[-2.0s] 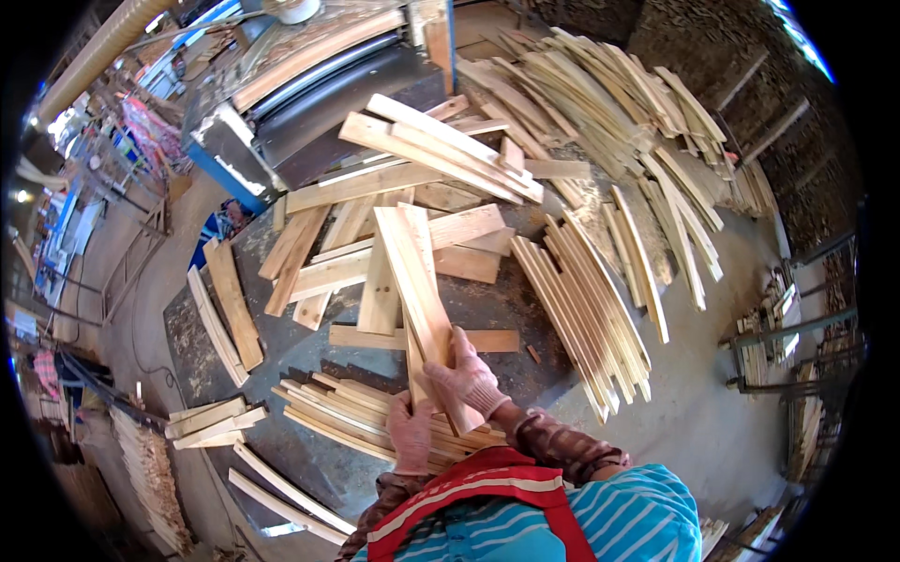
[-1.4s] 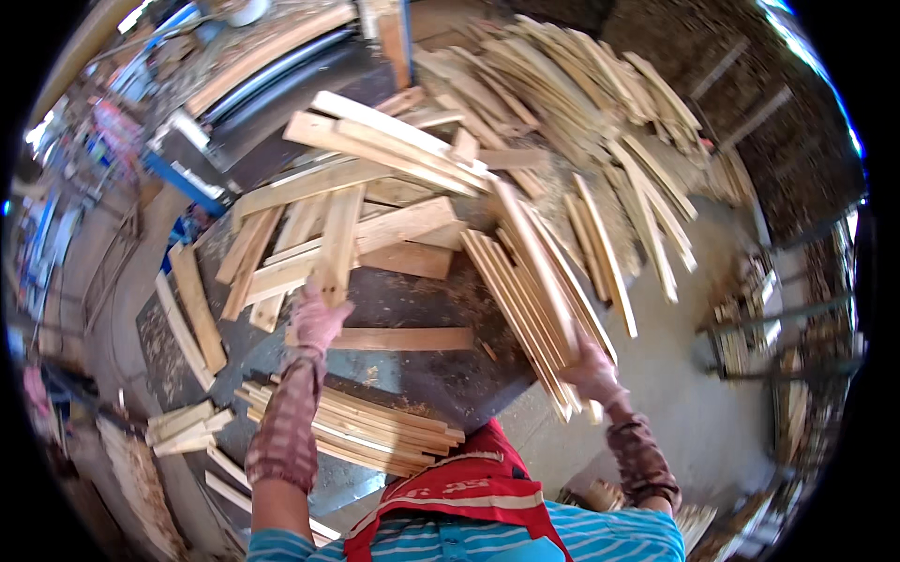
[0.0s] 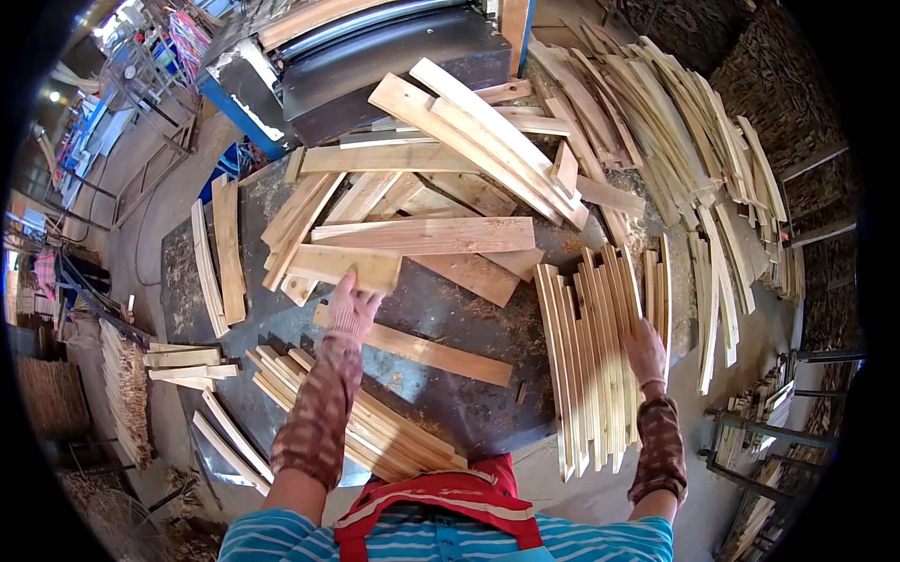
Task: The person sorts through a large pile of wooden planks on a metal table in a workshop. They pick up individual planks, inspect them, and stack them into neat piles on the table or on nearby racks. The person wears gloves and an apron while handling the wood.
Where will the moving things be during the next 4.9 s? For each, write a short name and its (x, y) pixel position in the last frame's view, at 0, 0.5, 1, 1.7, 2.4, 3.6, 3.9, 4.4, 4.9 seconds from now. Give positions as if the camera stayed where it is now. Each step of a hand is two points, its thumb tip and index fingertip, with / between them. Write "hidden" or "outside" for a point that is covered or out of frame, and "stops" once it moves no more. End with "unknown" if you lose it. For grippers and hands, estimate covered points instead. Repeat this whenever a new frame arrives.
short pale plank: (345, 267) (262, 309) (373, 236) stops
long pinkish plank: (426, 235) (417, 239) (454, 332) (654, 284) (642, 304) (641, 341) stops
pair of light wooden planks: (349, 214) (349, 214) (349, 214) (361, 200) (357, 227) (395, 394) (427, 409) (472, 401) (562, 385)
left hand: (350, 271)/(356, 265) (245, 323)/(261, 318) (469, 416)/(469, 402) (353, 264)/(331, 207) (342, 270)/(336, 215) (375, 366)/(382, 354) (404, 402)/(405, 381) (447, 398)/(448, 367) (460, 403)/(457, 369)
right hand: (627, 337)/(639, 317) (468, 254)/(469, 214) (461, 396)/(465, 375) (650, 357)/(657, 343) (624, 364)/(641, 348) (401, 365)/(406, 349) (412, 376)/(412, 370) (468, 368)/(479, 350) (553, 398)/(547, 372)

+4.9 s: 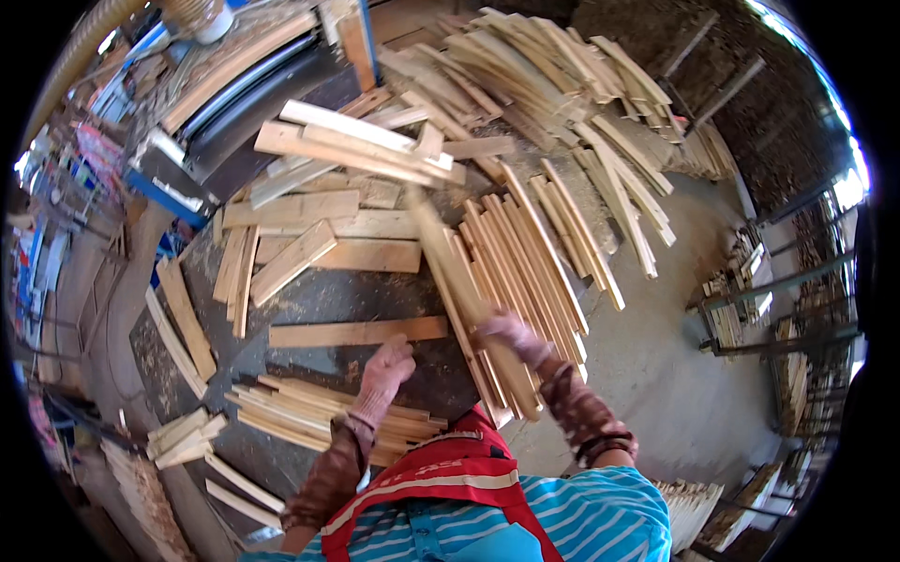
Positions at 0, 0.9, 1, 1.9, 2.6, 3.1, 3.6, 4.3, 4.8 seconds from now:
short pale plank: (292, 261) (292, 261) (292, 261) (265, 279) (237, 275) (264, 304) (296, 335) (350, 324) (370, 367)
pair of light wooden planks: (464, 295) (539, 235) hidden hidden hidden hidden hidden hidden hidden
thin brown plank: (359, 332) (314, 298) (296, 276) (232, 279) (234, 297) (271, 323) (321, 369) (325, 373) (345, 357)
wide reddish plank: (363, 254) (363, 254) (363, 254) (324, 271) (433, 225) (554, 226) hidden hidden hidden
left hand: (407, 365)/(396, 338) (317, 320)/(297, 295) (303, 304)/(278, 280) (267, 327)/(235, 312) (216, 304)/(227, 302) (262, 336)/(286, 331) (333, 381)/(336, 367) (336, 384)/(340, 375) (347, 383)/(349, 370)
right hand: (481, 324)/(472, 309) (528, 255)/(533, 234) (469, 260)/(467, 234) (366, 281)/(361, 241) (460, 291)/(464, 266) (569, 271)/(574, 260) (323, 365)/(321, 338) (377, 342)/(374, 340) (373, 392)/(364, 382)

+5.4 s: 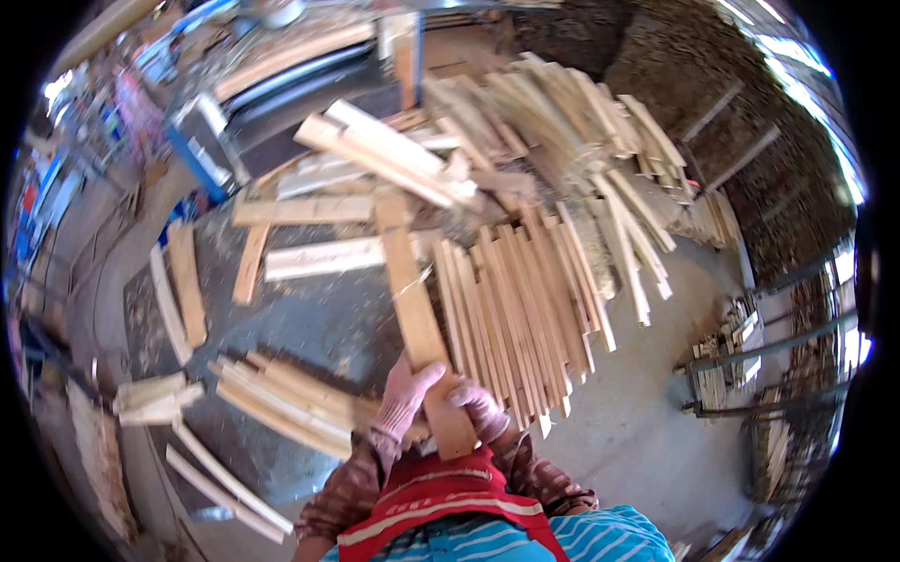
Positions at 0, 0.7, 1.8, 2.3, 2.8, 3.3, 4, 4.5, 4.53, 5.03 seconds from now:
short pale plank: hidden hidden hidden hidden (554, 264) (549, 256) (560, 270) (551, 263) (550, 263) (577, 257)
thin brown plank: (420, 323) (574, 260) hidden hidden hidden hidden (512, 293) (514, 290) (511, 291) (475, 332)
bunch of narrow brown slats: hidden hidden (567, 259) (581, 273) (583, 265) (592, 262) stops
left hand: (438, 366)/(432, 351) (605, 298)/(590, 297) (537, 306)/(525, 304) (594, 301)/(566, 299) (561, 315)/(558, 310) (549, 313)/(549, 303) (535, 274)/(526, 239) (535, 280)/(524, 260) (531, 283)/(521, 265) (425, 298)/(416, 288)
right hand: (455, 395)/(426, 383) (596, 316)/(597, 302) (577, 323)/(590, 298) (594, 314)/(595, 304) (587, 312)/(602, 289) (555, 309)/(562, 286) (570, 312)/(575, 290) (561, 301)/(564, 293) (562, 301)/(563, 296) (575, 296)/(579, 277)

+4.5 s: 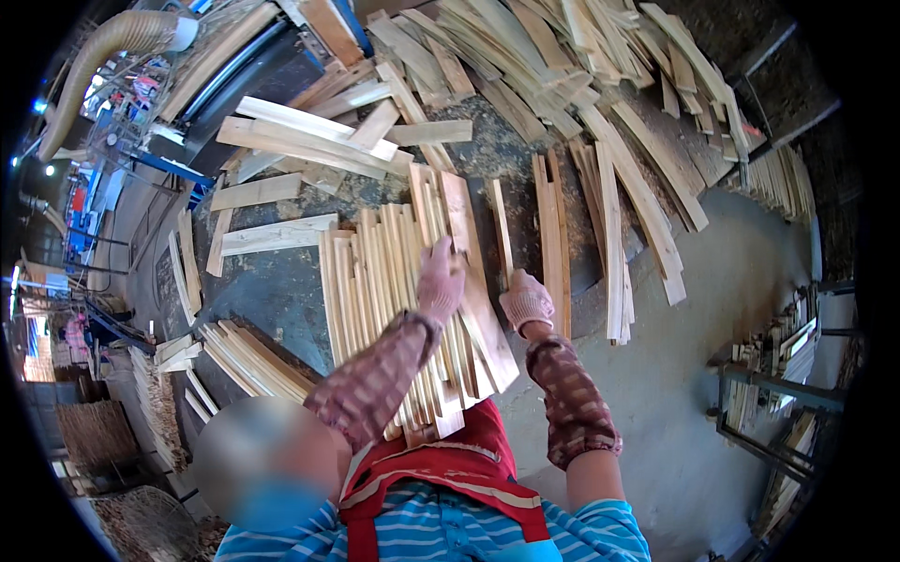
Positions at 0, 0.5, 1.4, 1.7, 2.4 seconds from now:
short pale plank: (502, 239) (513, 244) (474, 244) stops
thin brown plank: (447, 271) (369, 323) (201, 303) (193, 273) (193, 273)
left hand: (459, 268)/(447, 244) (294, 293)/(295, 281) (194, 301)/(192, 299) (218, 266)/(217, 253) (265, 292)/(268, 235)
right hand: (510, 291)/(521, 282) (507, 295)/(521, 268) (388, 215)/(400, 203) (428, 176)/(446, 164) (184, 262)/(158, 226)

